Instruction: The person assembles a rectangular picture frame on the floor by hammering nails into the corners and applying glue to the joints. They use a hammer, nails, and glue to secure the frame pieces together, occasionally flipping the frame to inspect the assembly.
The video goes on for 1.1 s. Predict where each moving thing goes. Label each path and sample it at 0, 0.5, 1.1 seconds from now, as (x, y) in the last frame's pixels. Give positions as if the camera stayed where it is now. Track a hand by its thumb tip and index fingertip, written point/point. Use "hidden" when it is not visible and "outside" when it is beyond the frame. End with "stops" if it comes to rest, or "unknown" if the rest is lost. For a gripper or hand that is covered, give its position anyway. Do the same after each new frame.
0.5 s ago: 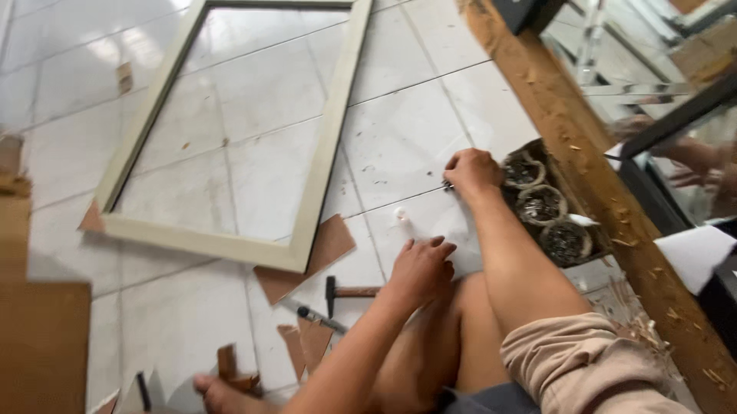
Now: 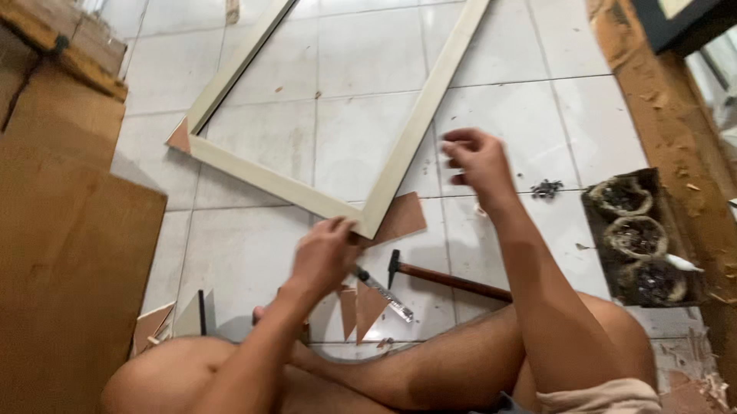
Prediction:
cream rectangular picture frame: (334, 98) (326, 109) (319, 104)
large brown board offcut: (395, 221) (377, 228) (367, 229)
left hand: (357, 252)/(355, 224) (345, 235)/(353, 203) (336, 218)/(350, 193)
right hand: (442, 148)/(446, 138) (380, 206)/(379, 200) (395, 234)/(387, 195)

